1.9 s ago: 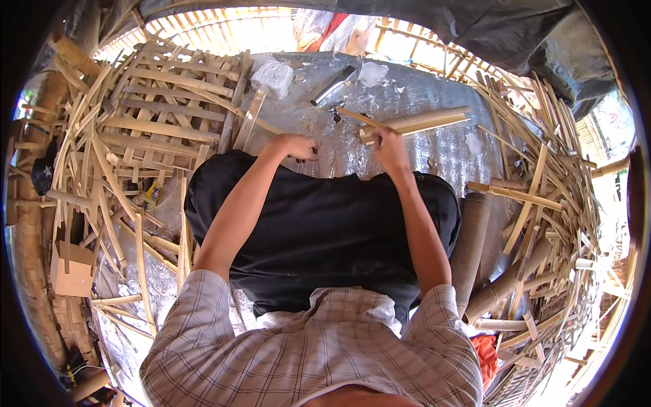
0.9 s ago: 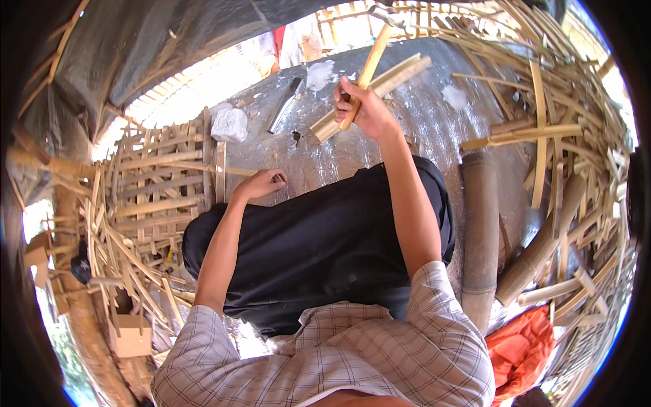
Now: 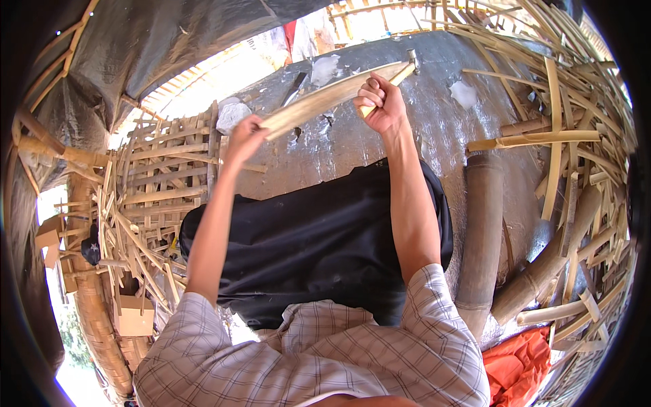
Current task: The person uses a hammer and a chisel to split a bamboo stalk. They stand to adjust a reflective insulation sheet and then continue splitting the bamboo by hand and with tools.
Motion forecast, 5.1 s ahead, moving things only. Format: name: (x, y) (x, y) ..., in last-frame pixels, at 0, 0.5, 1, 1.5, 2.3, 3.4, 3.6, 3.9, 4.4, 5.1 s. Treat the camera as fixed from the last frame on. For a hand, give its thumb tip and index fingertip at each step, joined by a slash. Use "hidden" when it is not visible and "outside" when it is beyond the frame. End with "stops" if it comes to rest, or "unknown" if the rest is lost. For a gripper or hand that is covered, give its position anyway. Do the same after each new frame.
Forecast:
wooden-handled hammer: (395, 81) (385, 86) (374, 88) (379, 68) (374, 75) (352, 91) (346, 92) (346, 90) (335, 90) (358, 13)
steel chisel blade: (292, 90) (292, 90) (292, 90) (292, 90) (292, 101) (186, 102) (197, 92) (200, 89) (186, 124) (198, 161)
wide bamboo stalk section: (323, 100) (238, 116) (272, 77) (325, 53) (304, 59) (293, 74) (284, 78) (281, 76) (268, 84) (188, 139)
left hand: (266, 131)/(264, 128) (174, 84)/(166, 78) (241, 35)/(223, 10) (250, 16)/outside (281, 118)/(277, 118) (181, 156)/(201, 163) (192, 141)/(212, 149) (199, 139)/(215, 145) (198, 170)/(210, 165) (203, 195)/(208, 207)
right hand: (373, 74)/(381, 88) (366, 79)/(375, 92) (352, 85)/(355, 94) (334, 88)/(332, 75) (319, 94)/(319, 95) (310, 98)/(311, 102) (302, 101)/(304, 106) (301, 102)/(302, 106) (293, 113)/(296, 117) (370, 82)/(385, 89)

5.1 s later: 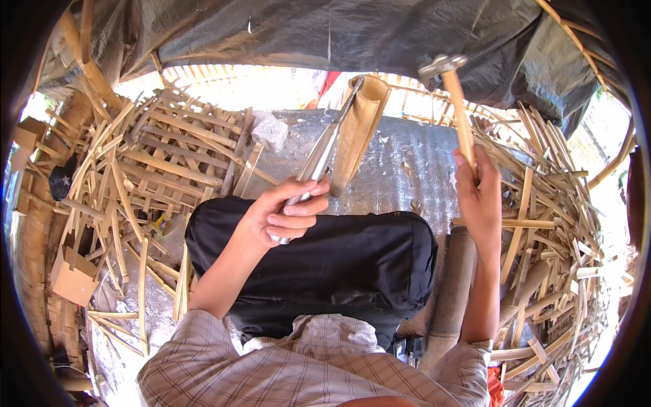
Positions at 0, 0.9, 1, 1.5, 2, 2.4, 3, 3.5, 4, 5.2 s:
wooden-handled hammer: (463, 122) (422, 131) (391, 165) (421, 113) (388, 64) (382, 96) (407, 108) (418, 109) (361, 145) (380, 167)
steel chisel blade: (323, 153) (328, 163) (330, 161) (309, 154) (291, 158) (292, 168) (286, 161) (303, 170) (301, 174) (326, 188)
wide bamboo stalk section: (356, 134) (352, 121) (355, 116) (342, 119) (327, 119) (331, 125) (344, 131) (349, 129) (348, 124) (369, 133)
left hand: (313, 182)/(309, 193) (341, 179)/(335, 191) (339, 178)/(334, 190) (313, 172)/(311, 182) (296, 174)/(295, 186) (295, 184)/(295, 197) (281, 164)/(285, 176) (301, 172)/(319, 181) (302, 175)/(319, 185) (321, 188)/(336, 197)
right hand: (454, 160)/(455, 166) (422, 171)/(431, 174) (408, 184)/(419, 187) (424, 148)/(438, 160) (397, 95)/(412, 107) (393, 123)/(409, 128) (418, 139)/(427, 138) (430, 138)/(440, 142) (379, 176)/(393, 178) (388, 195)/(399, 192)

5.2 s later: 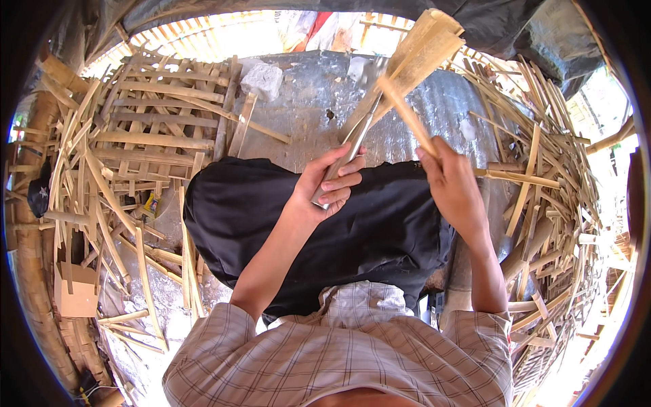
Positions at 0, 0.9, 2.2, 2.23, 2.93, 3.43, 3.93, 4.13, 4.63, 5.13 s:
wooden-handled hammer: (410, 118) (417, 98) (453, 96) (442, 109) (418, 92) (429, 80) (447, 100) (378, 129) (381, 101) (412, 83)
steel chisel blade: (355, 144) (343, 139) (339, 134) (339, 133) (347, 139) (341, 136) (343, 134) (346, 140) (339, 135) (335, 135)
wide bamboo stalk section: (397, 79) (377, 84) (366, 71) (367, 70) (379, 72) (370, 69) (378, 64) (392, 62) (381, 58) (366, 71)
left hand: (341, 142)/(360, 153) (336, 139)/(353, 148) (336, 136)/(348, 143) (337, 135)/(349, 142) (344, 147)/(353, 152) (342, 143)/(348, 150) (342, 141)/(351, 146) (347, 143)/(353, 148) (340, 142)/(346, 147) (340, 142)/(345, 147)
right hand: (422, 151)/(431, 147) (413, 140)/(425, 142) (417, 130)/(425, 135) (412, 136)/(419, 139) (418, 122)/(423, 126) (417, 123)/(425, 128) (416, 126)/(421, 127) (392, 143)/(397, 139) (392, 125)/(397, 123) (407, 123)/(414, 124)

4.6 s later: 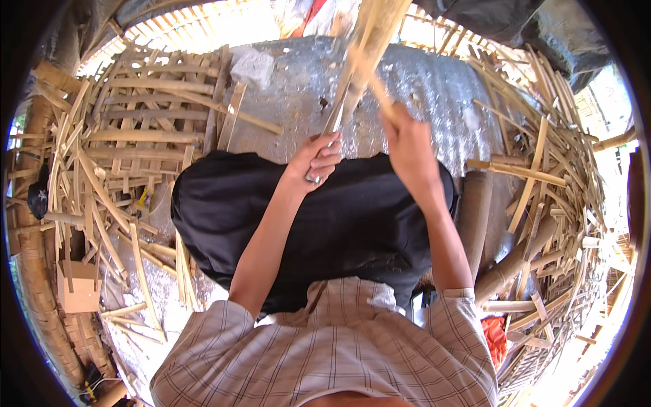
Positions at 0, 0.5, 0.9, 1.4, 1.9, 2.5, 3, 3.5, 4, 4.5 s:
wooden-handled hammer: (376, 90) (410, 71) (400, 81) (414, 77) (393, 102) (354, 123) (360, 122) (360, 119) (373, 114) hidden
steel chisel blade: (332, 125) (328, 125) (327, 127) (329, 125) (333, 130) (328, 131) (328, 139) (317, 138) (316, 151) (320, 147)
wide bamboo stalk section: (372, 43) (355, 57) (351, 61) (355, 58) (365, 53) (332, 48) (265, 78) stops
narrow bamboo slat: hidden hidden hidden hidden hidden (357, 59) (362, 76) (362, 76) (362, 76) (375, 77)
left hand: (333, 132)/(340, 137) (333, 132)/(338, 137) (331, 130)/(336, 136) (334, 134)/(337, 139) (335, 137)/(327, 145) (333, 137)/(325, 145) (336, 144)/(330, 149) (331, 144)/(323, 150) (331, 146)/(326, 154) (336, 145)/(334, 149)
right hand: (387, 115)/(394, 113) (404, 114)/(412, 114) (394, 117)/(402, 113) (389, 113)/(397, 115) (379, 135)/(387, 133) (363, 144)/(370, 142) (370, 138)/(375, 139) (372, 138)/(379, 140) (386, 139)/(393, 129) (367, 106)/(375, 109)

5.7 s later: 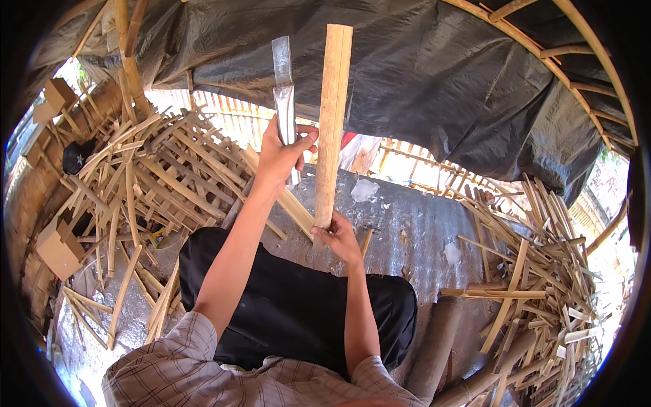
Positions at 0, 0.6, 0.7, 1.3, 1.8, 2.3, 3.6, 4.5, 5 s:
wooden-handled hammer: (366, 242) (366, 242) (366, 242) (366, 242) (366, 242) (366, 242) hidden (367, 242) (415, 196)
steel chisel blade: (285, 107) (327, 130) (335, 133) (338, 185) (330, 182) (341, 193) (306, 214) (313, 221) (306, 222)
narrow bamboo slat: (332, 127) (365, 140) (377, 145) (370, 195) (371, 205) (364, 207) (348, 210) (342, 211) (324, 212)
left hand: (315, 136)/(303, 120) (359, 166)/(344, 156) (364, 174)/(347, 163) (343, 216)/(332, 213) (330, 205)/(328, 211) (335, 212)/(342, 220) (320, 226)/(306, 229) (308, 222)/(323, 229) (301, 234)/(313, 240)
right hand: (313, 230)/(317, 213) (325, 235)/(331, 225) (336, 231)/(343, 220) (361, 209)/(370, 210) (362, 214)/(371, 211) (359, 216)/(370, 215) (341, 221)/(353, 216) (361, 247)/(364, 251) (426, 233)/(429, 237)

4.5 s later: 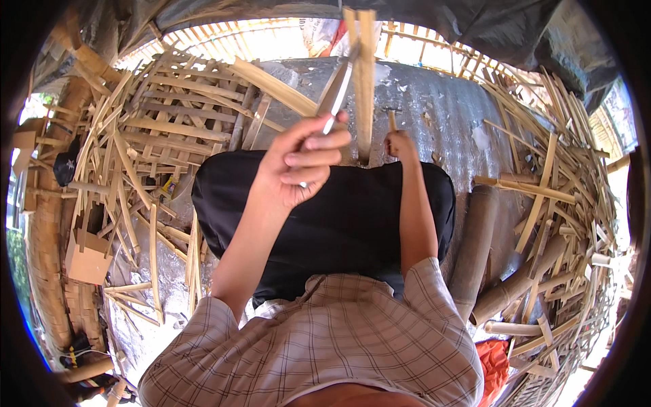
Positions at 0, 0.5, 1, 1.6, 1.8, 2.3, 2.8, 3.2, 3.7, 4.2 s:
wooden-handled hammer: (394, 128) (473, 68) (439, 99) (475, 79) (445, 100) (489, 75) (499, 86) (476, 97) (437, 122) (421, 144)
steel chisel blade: (330, 110) (321, 113) (338, 119) (344, 122) (336, 120) (350, 133) (360, 144) (359, 151) (356, 159) (361, 166)
narrow bamboo slat: (364, 92) (348, 94) (359, 89) (367, 82) (356, 84) (374, 81) (381, 92) (381, 90) (381, 94) (391, 102)
left hand: (324, 113)/(344, 117) (319, 128)/(335, 133) (341, 130)/(361, 135) (346, 135)/(363, 140) (340, 135)/(358, 139) (353, 148)/(359, 156) (367, 158)/(360, 168) (365, 166)/(357, 174) (359, 167)/(353, 174) (368, 176)/(361, 181)
right hand: (384, 135)/(388, 139) (465, 114)/(468, 119) (463, 151)/(471, 145) (476, 134)/(484, 122) (470, 144)/(479, 128) (490, 132)/(504, 122) (475, 150)/(483, 148) (461, 153)/(470, 148) (428, 167)/(438, 162) (422, 182)/(430, 179)

